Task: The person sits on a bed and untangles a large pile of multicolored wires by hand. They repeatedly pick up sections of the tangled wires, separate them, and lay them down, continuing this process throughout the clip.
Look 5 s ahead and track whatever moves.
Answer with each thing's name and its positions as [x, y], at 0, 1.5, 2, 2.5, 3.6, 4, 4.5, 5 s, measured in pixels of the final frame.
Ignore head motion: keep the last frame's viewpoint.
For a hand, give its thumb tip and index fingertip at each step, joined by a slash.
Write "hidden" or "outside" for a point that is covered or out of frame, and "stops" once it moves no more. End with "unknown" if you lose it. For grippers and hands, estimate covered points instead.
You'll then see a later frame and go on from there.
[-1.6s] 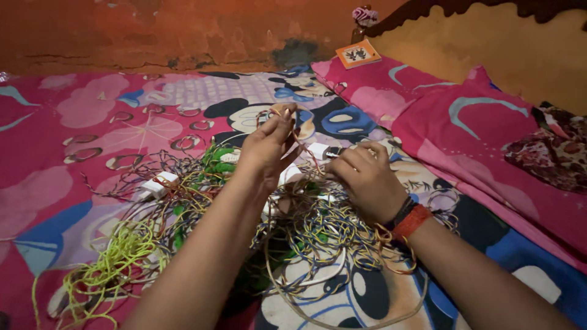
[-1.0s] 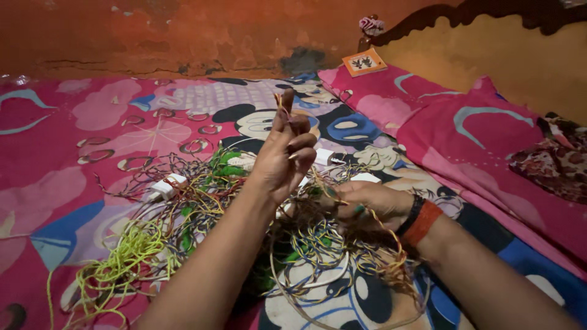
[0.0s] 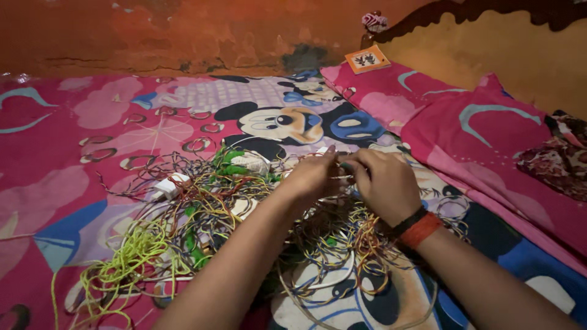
orange and red twisted wire: [353, 188] [345, 168] [332, 162] [332, 163] [316, 165] [318, 162] [322, 163] [330, 181]
left hand: [332, 150]/[347, 166] [296, 123]/[321, 125] [314, 139]/[323, 141] [313, 146]/[319, 129] [311, 159]/[311, 148] [300, 149]/[298, 139] [318, 159]/[318, 160] [313, 160]/[319, 157]
right hand: [352, 162]/[353, 162] [354, 154]/[346, 163] [346, 167]/[352, 161] [346, 162]/[342, 174] [338, 170]/[335, 169] [329, 175]/[329, 168] [333, 168]/[337, 162] [330, 167]/[323, 169]

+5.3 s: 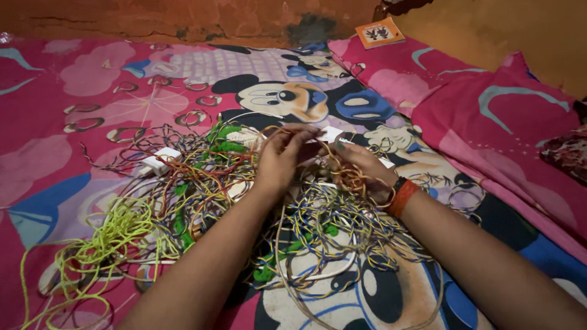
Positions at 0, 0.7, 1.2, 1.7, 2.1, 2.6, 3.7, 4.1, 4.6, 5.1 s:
orange and red twisted wire: [341, 170] [315, 126] [311, 126] [315, 143] [317, 143] [323, 145] [318, 141] [322, 142] [318, 142] [314, 145]
left hand: [303, 132]/[310, 129] [248, 101]/[255, 101] [287, 105]/[296, 112] [289, 123]/[293, 127] [301, 130]/[299, 119] [306, 131]/[307, 114] [302, 129]/[303, 111] [293, 126]/[297, 114] [293, 127]/[293, 107] [291, 125]/[288, 109]
right hand: [337, 147]/[323, 152] [360, 139]/[360, 129] [316, 147]/[329, 124] [333, 148]/[338, 144] [336, 150]/[341, 149] [338, 139]/[338, 162] [336, 149]/[332, 155] [326, 151]/[340, 137] [337, 147]/[334, 139] [323, 157]/[327, 147]

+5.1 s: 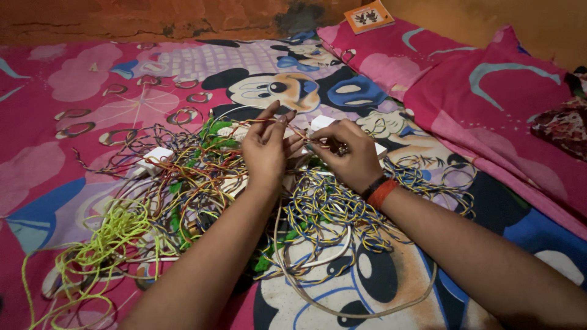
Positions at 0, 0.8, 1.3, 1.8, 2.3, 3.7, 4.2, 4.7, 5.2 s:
orange and red twisted wire: [305, 137] [316, 142] [315, 135] [315, 129] [299, 123] [337, 199] [344, 178] [311, 136] [262, 9]
left hand: [281, 118]/[277, 102] [283, 119]/[283, 102] [286, 123]/[287, 105] [292, 124]/[295, 104] [261, 89]/[259, 72] [317, 172]/[318, 171] [316, 169]/[308, 153] [260, 105]/[248, 93] outside
right hand: [314, 148]/[316, 137] [316, 151]/[328, 137] [327, 137]/[330, 132] [332, 130]/[340, 150] [320, 141]/[305, 133] [357, 215]/[357, 198] [366, 184]/[369, 211] [327, 173]/[322, 142] [306, 20]/[310, 46]

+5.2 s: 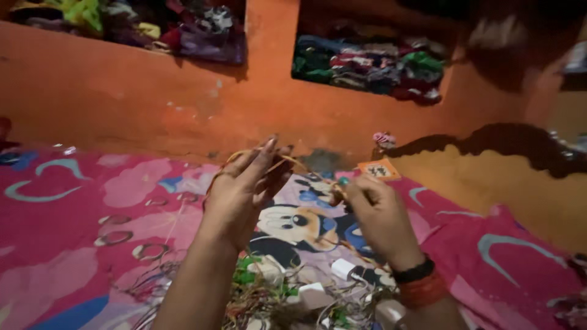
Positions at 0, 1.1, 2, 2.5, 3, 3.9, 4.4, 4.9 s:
orange and red twisted wire: [314, 172] [344, 182] [343, 221] [340, 218] [319, 223] [301, 216] [368, 263] [399, 280]
leopard-print cloth: [573, 307] [573, 307] [573, 307] [573, 307] [573, 307] [573, 307] [573, 307] outside
left hand: [266, 151]/[275, 151] [319, 185]/[328, 181] [322, 221]/[320, 226] [306, 222]/[311, 222] [297, 226]/[303, 222] [255, 218]/[260, 213] [365, 272]/[366, 255] [394, 276]/[391, 266]
right hand: [346, 182]/[346, 199] [383, 180]/[377, 173] [346, 231]/[346, 217] [364, 218]/[360, 207] [341, 229]/[341, 216] [339, 216]/[331, 225] [373, 263]/[368, 274] [521, 284]/[527, 277]

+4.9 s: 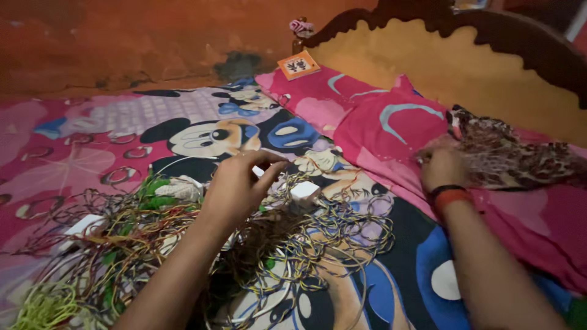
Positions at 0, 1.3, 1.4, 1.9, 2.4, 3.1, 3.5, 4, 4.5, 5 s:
orange and red twisted wire: [289, 170] [236, 177] [238, 178] [270, 206] [277, 197] [279, 206] [258, 199] [249, 199] [273, 211] [263, 191]
leopard-print cloth: [509, 156] [318, 200] [338, 179] [333, 227] [334, 195] [315, 237] stops
left hand: [282, 167]/[282, 159] [213, 170]/[209, 170] [226, 172]/[217, 174] [271, 197]/[277, 197] [266, 199]/[262, 199] [270, 207]/[269, 204] [228, 180]/[226, 178] [194, 179]/[186, 159] [261, 216]/[268, 203] [218, 205]/[218, 195]
right hand: [402, 152]/[408, 146] [343, 164]/[333, 166] [372, 142]/[361, 141] [283, 207]/[272, 186] [356, 176]/[344, 165] [295, 209]/[292, 205] [294, 211]/[300, 211] [308, 201]/[314, 201] [288, 219]/[288, 209] [328, 188]/[329, 187]

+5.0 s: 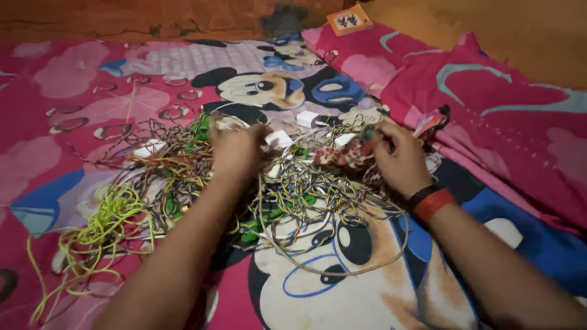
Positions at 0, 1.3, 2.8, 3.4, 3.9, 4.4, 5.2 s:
orange and red twisted wire: [307, 136] [291, 141] [304, 139] [301, 144] stops
left hand: [263, 146]/[263, 138] [280, 158]/[282, 144] [289, 159]/[290, 147] [291, 159]/[286, 148] [289, 152]/[279, 144] [286, 150]/[277, 143] [284, 152]/[287, 143]
right hand: [373, 135]/[374, 136] [309, 155]/[307, 144] [322, 146]/[324, 129] [318, 156]/[316, 147] [317, 153]/[317, 159] [315, 154]/[313, 154] [311, 158]/[315, 151]

